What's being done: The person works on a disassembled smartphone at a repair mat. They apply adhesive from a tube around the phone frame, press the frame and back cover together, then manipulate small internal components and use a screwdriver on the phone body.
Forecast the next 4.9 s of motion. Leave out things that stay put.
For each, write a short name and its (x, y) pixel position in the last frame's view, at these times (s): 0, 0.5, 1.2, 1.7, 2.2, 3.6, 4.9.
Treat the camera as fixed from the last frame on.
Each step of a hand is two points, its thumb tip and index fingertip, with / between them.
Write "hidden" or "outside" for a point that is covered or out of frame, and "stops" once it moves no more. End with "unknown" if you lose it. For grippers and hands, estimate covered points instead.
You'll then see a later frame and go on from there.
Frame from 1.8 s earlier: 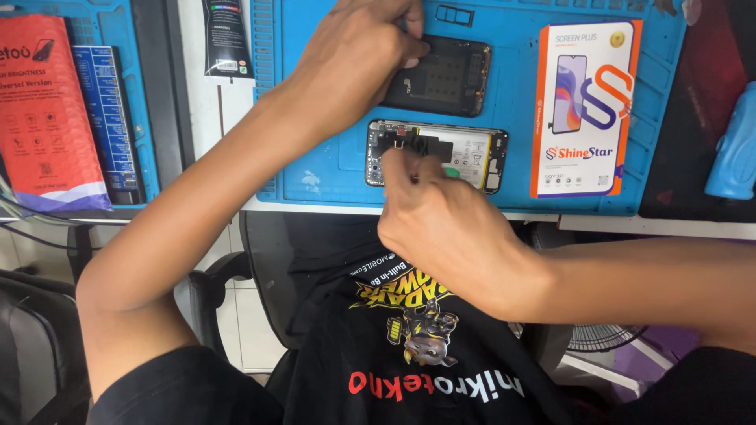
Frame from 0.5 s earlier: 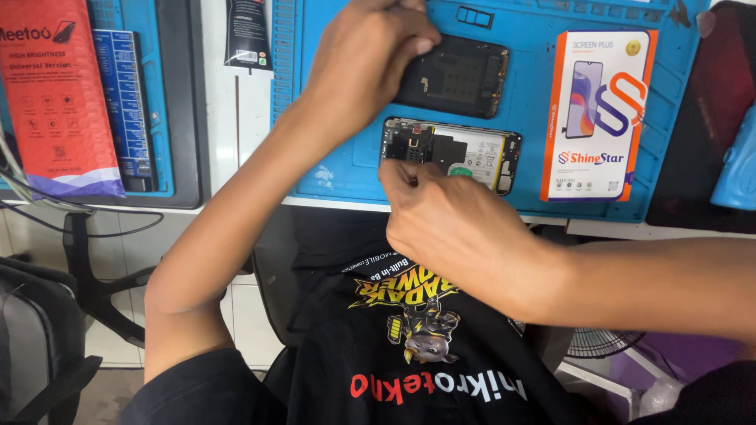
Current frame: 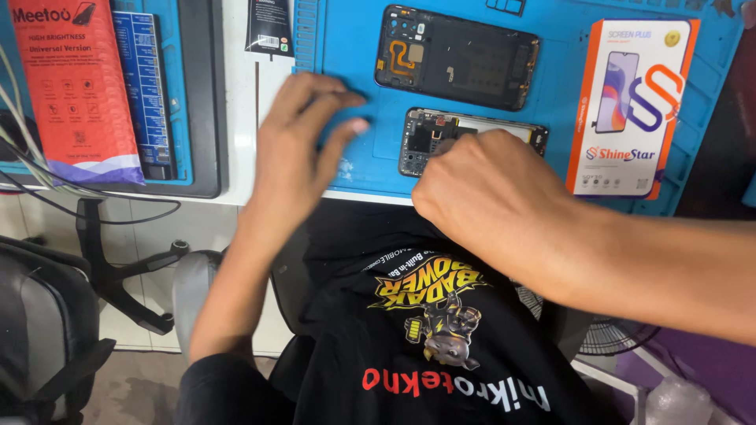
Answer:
left hand: (369, 134)/(362, 98) (415, 186)/(419, 99) (414, 187)/(411, 104) (413, 185)/(411, 109) (406, 183)/(414, 112) (414, 185)/(409, 169) (457, 71)/(485, 55)
right hand: (477, 204)/(478, 207) (489, 185)/(487, 178) (490, 190)/(493, 174) (501, 184)/(502, 161) (468, 190)/(459, 165) (476, 189)/(468, 172) (434, 217)/(447, 207)

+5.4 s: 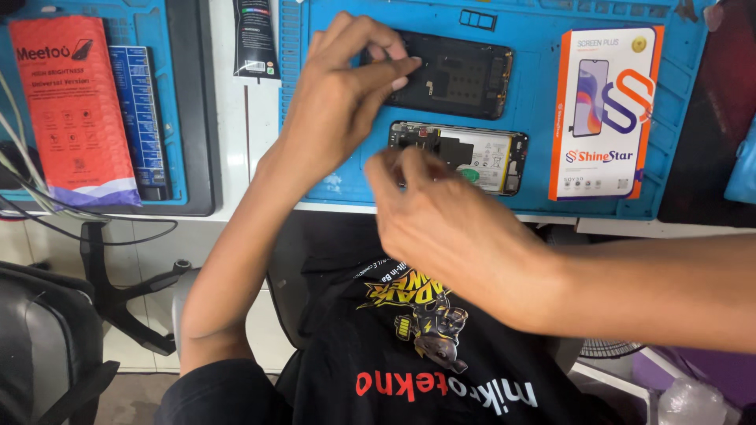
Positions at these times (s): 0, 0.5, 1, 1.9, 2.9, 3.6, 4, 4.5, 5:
left hand: (399, 87)/(414, 69) (405, 46)/(401, 37) (397, 49)/(404, 34) (371, 166)/(370, 146) (363, 187)/(355, 172) (422, 102)/(425, 85) (413, 80)/(428, 60) (359, 128)/(370, 107) (369, 184)/(369, 158)
right hand: (432, 205)/(439, 185) (426, 217)/(441, 209) (411, 218)/(417, 193) (447, 195)/(435, 175) (429, 193)/(425, 176) (418, 189)/(419, 180) (411, 202)/(410, 194) (399, 190)/(390, 168) (417, 175)/(416, 157)

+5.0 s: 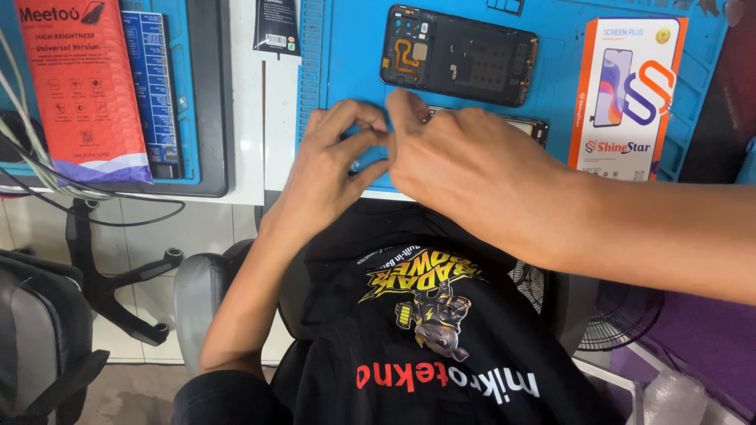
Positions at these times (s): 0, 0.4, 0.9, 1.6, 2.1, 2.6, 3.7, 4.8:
left hand: (384, 170)/(386, 143) (389, 176)/(386, 170) (382, 181)/(386, 161) (389, 184)/(387, 164) (390, 183)/(387, 168) (396, 179)/(392, 165) (433, 77)/(432, 68) (394, 115)/(398, 103)
right hand: (438, 160)/(438, 141) (449, 184)/(449, 180) (423, 174)/(413, 141) (422, 168)/(421, 145) (444, 166)/(417, 136) (457, 164)/(448, 149) (435, 161)/(430, 149) (451, 164)/(453, 164)

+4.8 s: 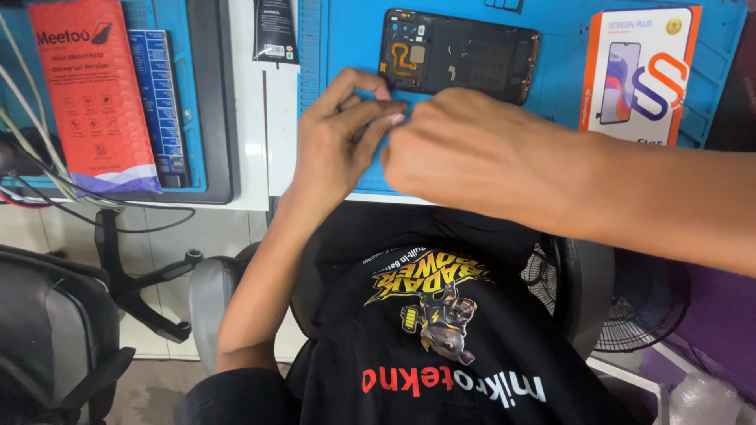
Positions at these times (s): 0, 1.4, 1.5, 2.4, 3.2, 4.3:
left hand: (395, 118)/(398, 106) (393, 124)/(387, 114) (392, 125)/(386, 113) (386, 124)/(381, 111) (381, 124)/(379, 109) (435, 112)/(435, 102)
right hand: (451, 166)/(453, 166) (444, 184)/(446, 179) (428, 169)/(421, 148) (434, 179)/(434, 162) (450, 164)/(410, 139) (509, 107)/(509, 83)

